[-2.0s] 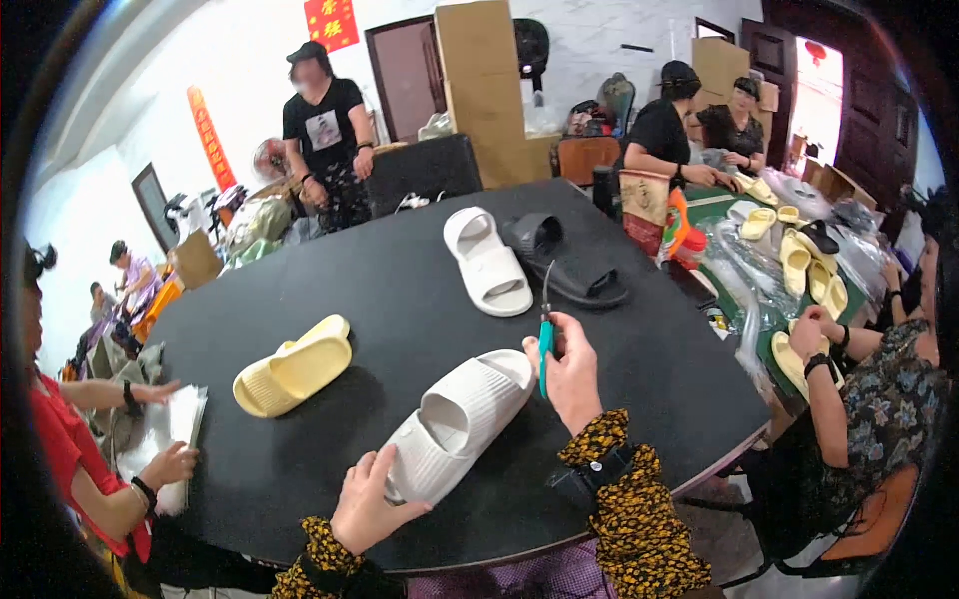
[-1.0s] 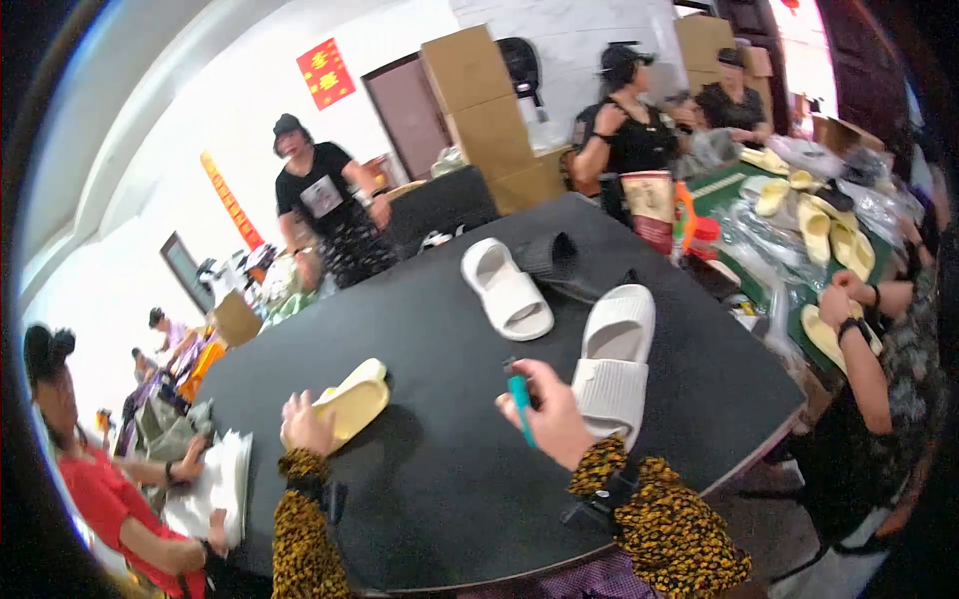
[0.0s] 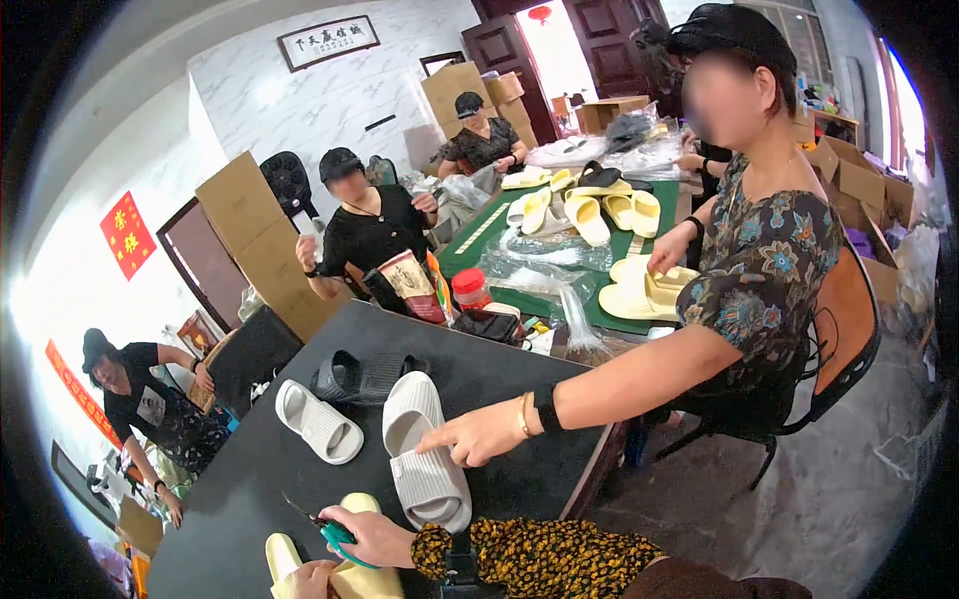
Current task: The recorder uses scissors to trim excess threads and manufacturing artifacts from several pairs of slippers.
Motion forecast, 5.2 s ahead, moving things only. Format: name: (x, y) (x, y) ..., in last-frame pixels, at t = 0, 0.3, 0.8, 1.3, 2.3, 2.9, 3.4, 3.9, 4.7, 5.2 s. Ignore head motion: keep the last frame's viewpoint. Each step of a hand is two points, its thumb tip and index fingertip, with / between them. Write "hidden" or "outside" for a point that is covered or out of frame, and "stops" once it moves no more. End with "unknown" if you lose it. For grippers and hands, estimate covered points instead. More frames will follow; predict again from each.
teal-handled scissors: (327, 527) (325, 538) (334, 548) (348, 554) (350, 592) (349, 581) (347, 566) (345, 568) (345, 540) (343, 536)
yellow ribbed slipper: (286, 569) (286, 566) (292, 577) (295, 578) (306, 580) (307, 576) (313, 592) (313, 592) (313, 592) (317, 574)
thin plastic thread: hidden hidden hidden (330, 554) (342, 564) (290, 558) (245, 548) outside hidden hidden
left hand: (328, 572)/(329, 562) (314, 565)/(305, 559) (313, 576)/(313, 576) (315, 580)/(313, 577) (320, 584)/(319, 581) (313, 582)/(313, 581) (256, 585)/(256, 581) outside outside (338, 582)/(343, 566)
right hand: (333, 540)/(321, 512) (336, 553)/(321, 524) (330, 559)/(319, 533) (354, 570)/(347, 562) (351, 598)/outside (353, 589)/(353, 592) (352, 575)/(349, 574) (352, 580)/(350, 578) (350, 556)/(343, 543) (347, 554)/(342, 537)

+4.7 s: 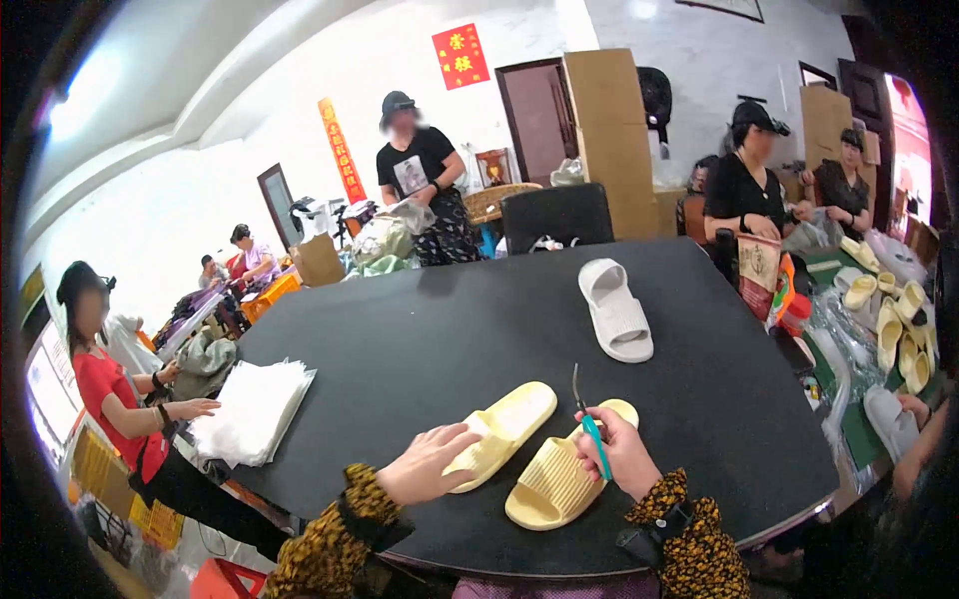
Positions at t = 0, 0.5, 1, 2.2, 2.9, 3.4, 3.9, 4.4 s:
teal-handled scissors: (587, 421) (590, 417) (588, 421) (564, 435) (570, 432) (569, 412) (596, 380) (651, 370)
yellow ribbed slipper: (498, 434) (507, 421) (525, 438) (445, 371) (469, 372) (518, 382) (575, 392) (604, 403)
yellow ribbed slipper: (566, 469) (566, 469) (565, 489) (504, 403) (524, 416) (543, 444) (585, 421) (612, 416)
left hand: (472, 475)/(476, 437) (516, 441)/(532, 432) (541, 468)/(558, 458) (458, 408)/(453, 377) (489, 430)/(485, 391) (484, 440)/(482, 416) (511, 436)/(510, 432) (495, 466)/(517, 441)
right hand: (581, 437)/(578, 422) (580, 434)/(583, 416) (580, 435)/(578, 419) (556, 459)/(569, 427) (567, 446)/(576, 421) (567, 429)/(581, 397) (589, 392)/(606, 369) (642, 386)/(651, 359)

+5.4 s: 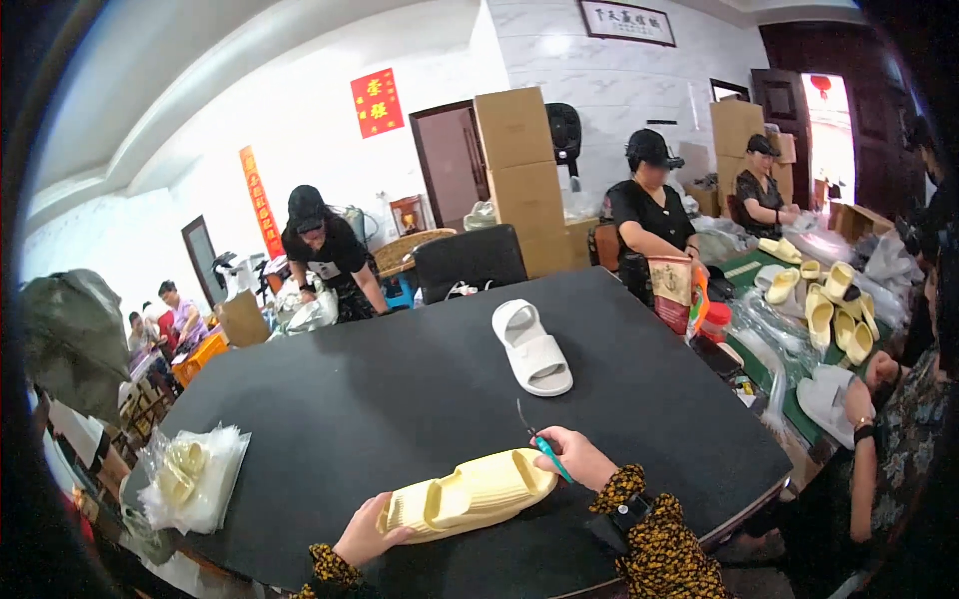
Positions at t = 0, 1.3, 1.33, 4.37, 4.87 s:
teal-handled scissors: (539, 442) (529, 433) (526, 435) (513, 454) (540, 453)
yellow ribbed slipper: (447, 503) (633, 410) stops
yellow ribbed slipper: (489, 490) (611, 435) stops
left hand: (414, 530)/(391, 496) (521, 483)/(524, 467) (514, 478)/(519, 464) unknown
right hand: (535, 459)/(535, 441) (521, 441)/(535, 419) (516, 446)/(529, 423) (508, 468)/(516, 442) (528, 469)/(538, 444)

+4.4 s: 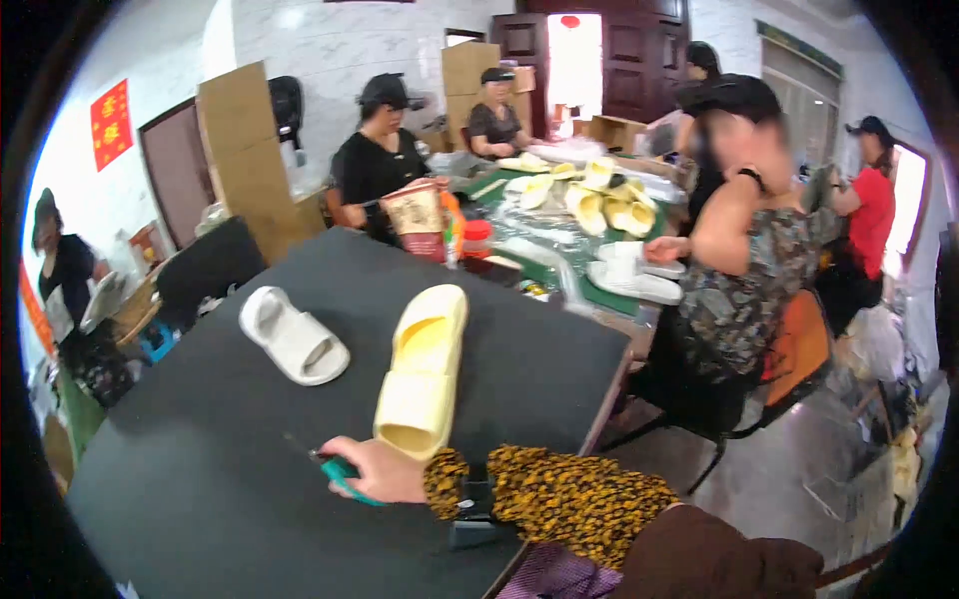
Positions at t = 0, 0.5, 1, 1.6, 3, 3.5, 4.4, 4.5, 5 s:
teal-handled scissors: (330, 464) (356, 448) (364, 440) (364, 429) (374, 371) (329, 450) (310, 484) (314, 462) (353, 466)
yellow ribbed slipper: (424, 359) (424, 359) (424, 359) (424, 359) (360, 420) (327, 512) (186, 537) (178, 545) (254, 544)
yellow ribbed slipper: (415, 397) (415, 397) (415, 397) (415, 397) (392, 447) (361, 549) (268, 529) (284, 516) (386, 557)
right hand: (335, 483)/(324, 449) (356, 472)/(348, 439) (366, 459)/(353, 434) (357, 449)/(344, 418) (366, 382)/(373, 369) (326, 470)/(328, 440) (322, 504)/(300, 466) (328, 478)/(309, 441) (383, 491)/(344, 471)

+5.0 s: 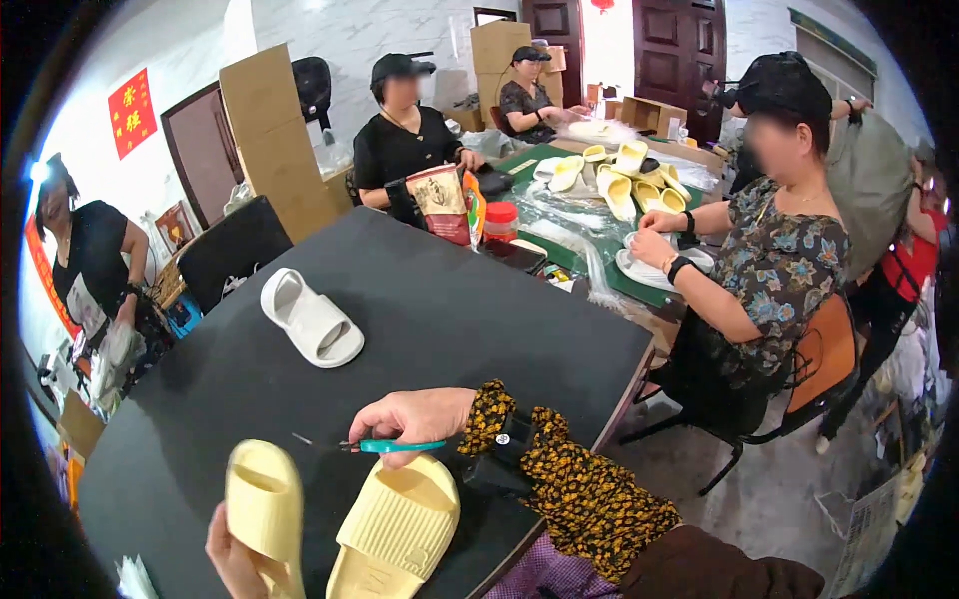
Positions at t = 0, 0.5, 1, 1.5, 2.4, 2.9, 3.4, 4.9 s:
teal-handled scissors: (364, 445) (359, 434) (359, 427) (354, 426) (363, 416) (362, 414) (347, 417) (361, 465)
yellow ribbed slipper: (265, 517) (307, 522) (301, 511) (294, 488) (303, 483) (314, 493) (303, 481) (228, 467)
yellow ribbed slipper: (390, 535) (368, 531) (368, 531) (368, 531) (368, 531) (368, 531) (368, 531) (285, 487)
left hand: (245, 521)/(240, 500) (267, 536)/(268, 526) (349, 547)/(326, 547) (318, 534)/(305, 516) (337, 539)/(318, 517) (297, 536)/(288, 516) (307, 496)/(321, 483) (282, 497)/(252, 467)
right hand: (392, 470)/(356, 449) (366, 446)/(351, 423) (363, 442)/(351, 417) (360, 442)/(349, 415) (357, 437)/(358, 410) (367, 427)/(363, 400) (351, 430)/(348, 404) (374, 482)/(359, 455)

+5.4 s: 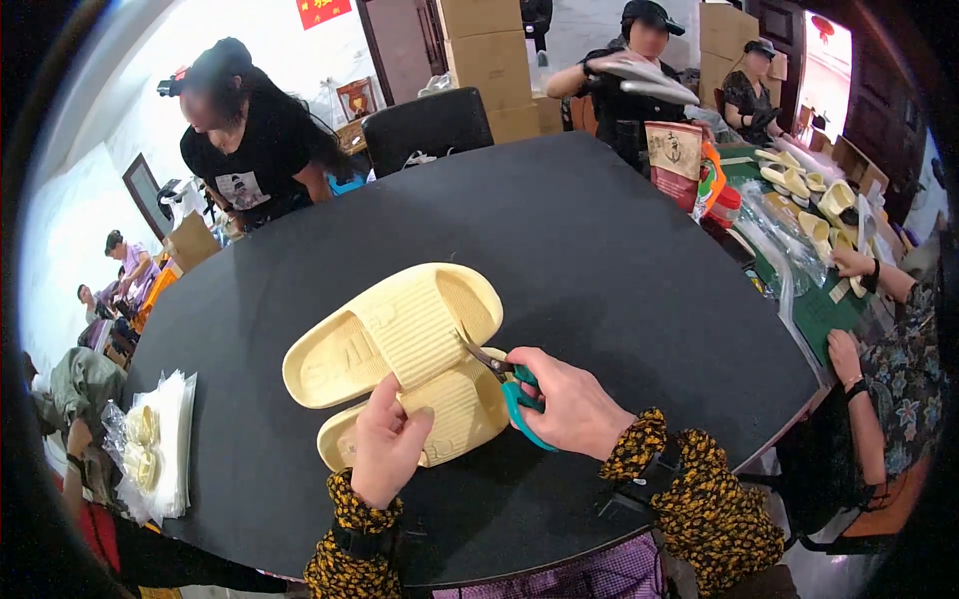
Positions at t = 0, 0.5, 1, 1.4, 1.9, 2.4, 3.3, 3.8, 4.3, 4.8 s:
yellow ribbed slipper: (393, 332) (398, 329) (404, 331) (400, 331) (393, 334) (405, 333) (345, 323) (349, 328) (362, 328) (381, 326)
yellow ribbed slipper: (432, 412) (432, 416) (436, 416) (435, 415) (434, 416) (436, 416) (414, 382) (417, 385) (425, 386) (425, 407)
left hand: (426, 411)/(415, 365) (432, 413)/(425, 366) (436, 417)/(434, 384) (433, 416)/(430, 377) (426, 410)/(418, 368) (437, 418)/(435, 378) (390, 388)/(371, 349) (393, 393)/(365, 349) (409, 399)/(383, 353) (406, 392)/(404, 364)
right hand: (513, 404)/(515, 359) (509, 401)/(517, 354) (516, 391)/(526, 345) (518, 388)/(526, 346) (510, 400)/(518, 352) (510, 395)/(521, 346) (515, 402)/(517, 361) (512, 416)/(511, 378) (511, 409)/(510, 372) (509, 402)/(515, 354)

